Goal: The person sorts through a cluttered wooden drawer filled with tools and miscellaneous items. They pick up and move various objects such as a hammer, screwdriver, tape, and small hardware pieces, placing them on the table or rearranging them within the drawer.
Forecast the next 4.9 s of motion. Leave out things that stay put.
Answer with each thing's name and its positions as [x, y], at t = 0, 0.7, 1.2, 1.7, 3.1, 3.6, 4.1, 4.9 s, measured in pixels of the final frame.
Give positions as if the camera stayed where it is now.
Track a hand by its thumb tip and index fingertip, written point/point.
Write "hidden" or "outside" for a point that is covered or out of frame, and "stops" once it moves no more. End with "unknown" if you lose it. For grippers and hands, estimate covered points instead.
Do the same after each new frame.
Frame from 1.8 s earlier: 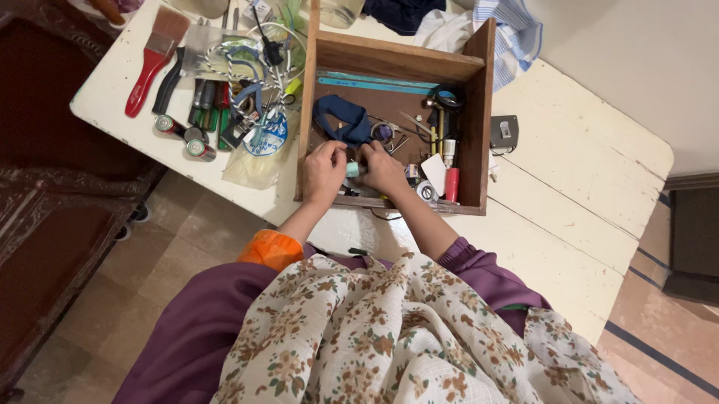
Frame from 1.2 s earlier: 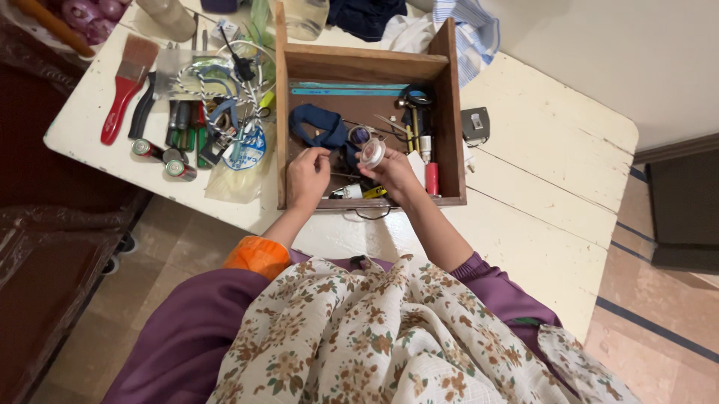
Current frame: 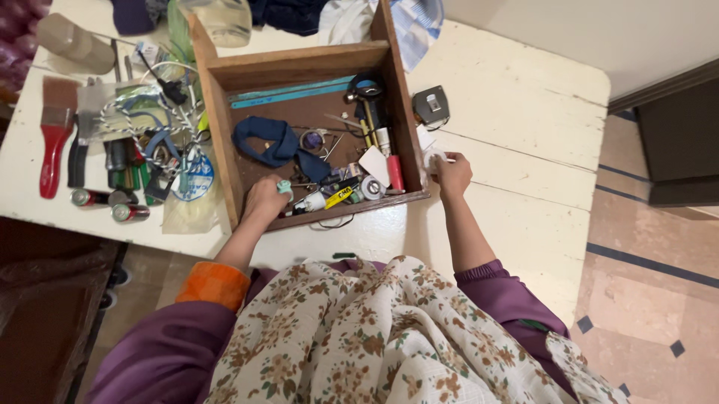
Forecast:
mint green plug: [284, 186] [287, 176] [306, 159] [392, 124] [451, 154] stops
short grey metal rod: hidden hidden hidden hidden [347, 152] [456, 142] [447, 185] [458, 191]
navy blue fabric strap: [272, 143] [272, 143] [272, 143] [272, 143] [272, 143] [266, 143] [277, 144] [280, 110]
left hand: [287, 194]/[282, 183] [288, 178]/[281, 168] [282, 160]/[289, 156] [303, 191]/[292, 171] [341, 164]/[340, 151] [301, 162]/[301, 149] [286, 170]/[294, 148] [264, 118]/[264, 106]
right hand: [439, 159]/[444, 156] [374, 138]/[377, 124] [315, 163]/[316, 149] [396, 135]/[398, 125] [354, 145]/[353, 142] [466, 153]/[464, 151] [457, 193]/[457, 188] [453, 201]/[457, 212]

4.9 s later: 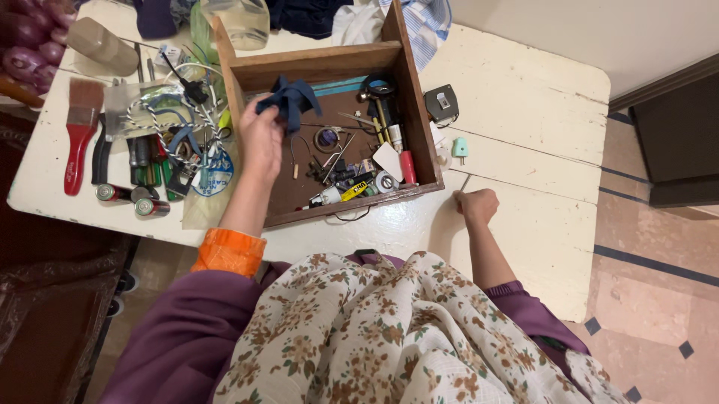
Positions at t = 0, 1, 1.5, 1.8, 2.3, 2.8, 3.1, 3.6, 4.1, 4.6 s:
navy blue fabric strap: [290, 101] [401, 78] [436, 72] [429, 65] stops
thin wire with beige end piece: [295, 169] [295, 169] [295, 169] [292, 143] [289, 144] [305, 147] [328, 140] [341, 137] [363, 135] [450, 162]
left hand: [274, 110]/[274, 97] [333, 142]/[326, 124] [297, 158]/[286, 144] [297, 168]/[282, 154] [293, 169]/[290, 165] [301, 149]/[304, 144] [288, 144]/[279, 133] [297, 134]/[298, 130] [341, 133]/[338, 126] [326, 156]/[326, 153]
right hand: [459, 195]/[463, 205] [423, 94]/[422, 74] [431, 81]/[458, 61] [378, 103]/[373, 88] [316, 157]/[315, 148] [316, 142]/[308, 150] [336, 147]/[329, 146] [347, 146]/[343, 140] [370, 137]/[364, 137] [456, 164]/[452, 166]

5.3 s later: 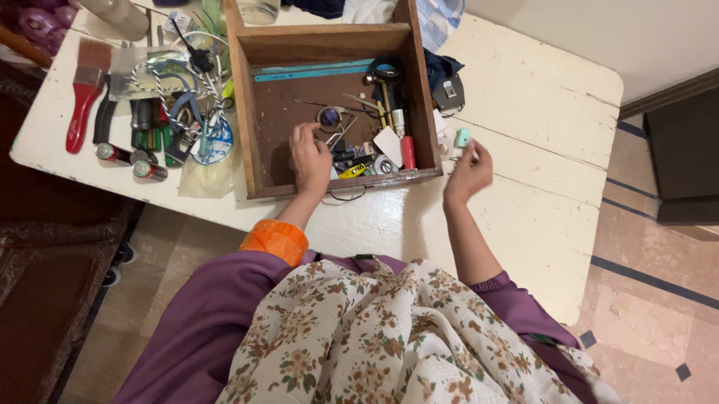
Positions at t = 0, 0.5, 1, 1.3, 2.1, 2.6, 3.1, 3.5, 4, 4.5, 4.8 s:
tape ring with purple center: [329, 118] [337, 119] [345, 120] [371, 106] [350, 113] [469, 116] [468, 159] stops
thin dark needle file: [318, 103] [318, 103] [318, 103] [318, 103] [318, 103] [318, 103] [318, 103] [318, 103] [318, 103] [314, 90] [327, 76]
left hand: [316, 142]/[316, 126] [335, 148]/[323, 111] [335, 149]/[328, 119] [336, 148]/[328, 119] [337, 148]/[332, 122] [338, 150]/[341, 145] [339, 152]/[342, 139] [326, 147]/[329, 131] [332, 142]/[321, 113] [329, 145]/[329, 120] [329, 146]/[332, 126]
right hand: [468, 145]/[469, 145] [340, 141]/[332, 108] [337, 132]/[344, 110] [355, 112]/[367, 113] [349, 129]/[350, 98] [451, 112]/[471, 99] [456, 158]/[475, 154] [473, 121]/[479, 118] [354, 117]/[344, 96] [351, 112]/[351, 107] [354, 107]/[356, 102]

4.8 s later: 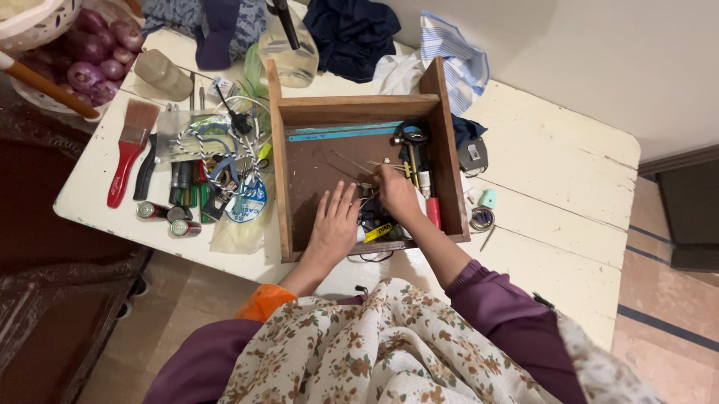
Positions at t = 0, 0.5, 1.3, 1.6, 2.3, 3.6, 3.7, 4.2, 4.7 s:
thin dark needle file: [356, 164] hidden hidden [464, 253] hidden hidden hidden [464, 251] [464, 251]
long silver metal rod: [380, 200] [380, 200] [380, 200] [380, 200] [380, 200] [417, 158] [428, 176] [472, 242] hidden
left hand: [352, 218]/[356, 200] [352, 215]/[352, 200] [348, 213]/[350, 204] [352, 214]/[353, 205] [343, 209]/[344, 190] [344, 209]/[346, 199] stops
right hand: [376, 177]/[378, 172] [450, 179]/[450, 169] [478, 232]/[481, 229] [471, 238]/[472, 235] [397, 200]/[397, 193] [412, 170]/[410, 167] [449, 166]/[449, 163] [476, 226]/[480, 229] [497, 199]/[496, 197]

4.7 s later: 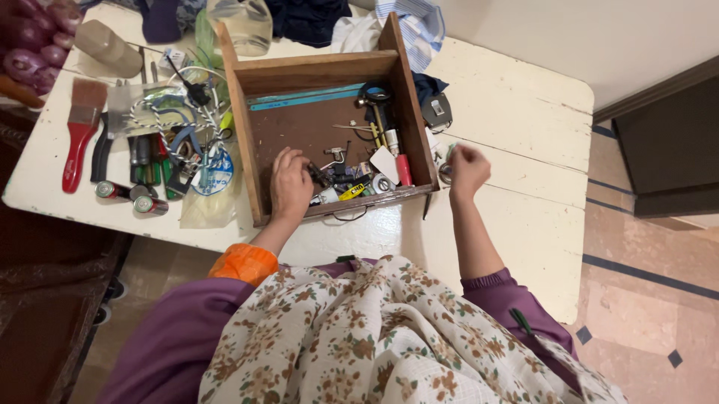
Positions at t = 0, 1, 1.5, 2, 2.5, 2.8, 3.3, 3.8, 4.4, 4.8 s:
dark metal cylindrical bit: [319, 176] [317, 171] [331, 146] [361, 139] [447, 128] [448, 196] stops
small metal hardware piece: hidden hidden hidden hidden hidden hidden hidden [338, 168] [338, 166] [371, 142]
left hand: [301, 171]/[305, 164] [293, 168]/[280, 138] [294, 168]/[284, 138] [298, 170]/[294, 145] [300, 173]/[303, 157] [301, 172]/[306, 160] stops
right hand: [456, 148]/[455, 147] [320, 178]/[329, 169] [342, 143]/[330, 150] [366, 147]/[367, 140] [445, 141]/[454, 134] [450, 188]/[456, 185] [466, 151]/[469, 145] [340, 179]/[344, 165] [342, 172]/[342, 163] [371, 148]/[368, 147]

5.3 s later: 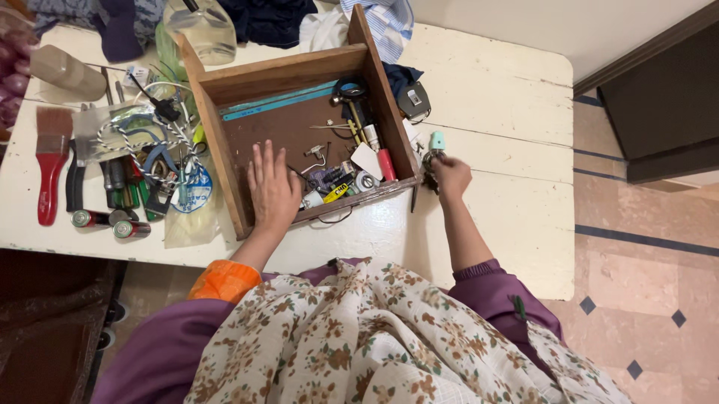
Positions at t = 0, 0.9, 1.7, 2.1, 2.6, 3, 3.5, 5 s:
small white glue bottle: [372, 136] hidden [346, 122] [362, 119] [436, 95] [450, 110] [443, 112] [443, 112]
black electrical tape roll: [351, 89] [351, 89] [351, 89] [351, 89] [351, 89] [351, 89] [351, 89] [428, 148]
left hand: [290, 173]/[280, 151] [290, 185]/[287, 158] [288, 182]/[288, 160] [288, 181]/[287, 162] [287, 183]/[288, 164] [289, 185]/[290, 164] [289, 184]/[289, 167] [291, 178]/[292, 159]
right hand: [434, 159]/[442, 158] [350, 150]/[351, 127] [349, 129]/[344, 113] [373, 108]/[354, 119] [421, 93]/[434, 92] [443, 109]/[450, 112] [404, 92]/[405, 87] [428, 157]/[430, 150]

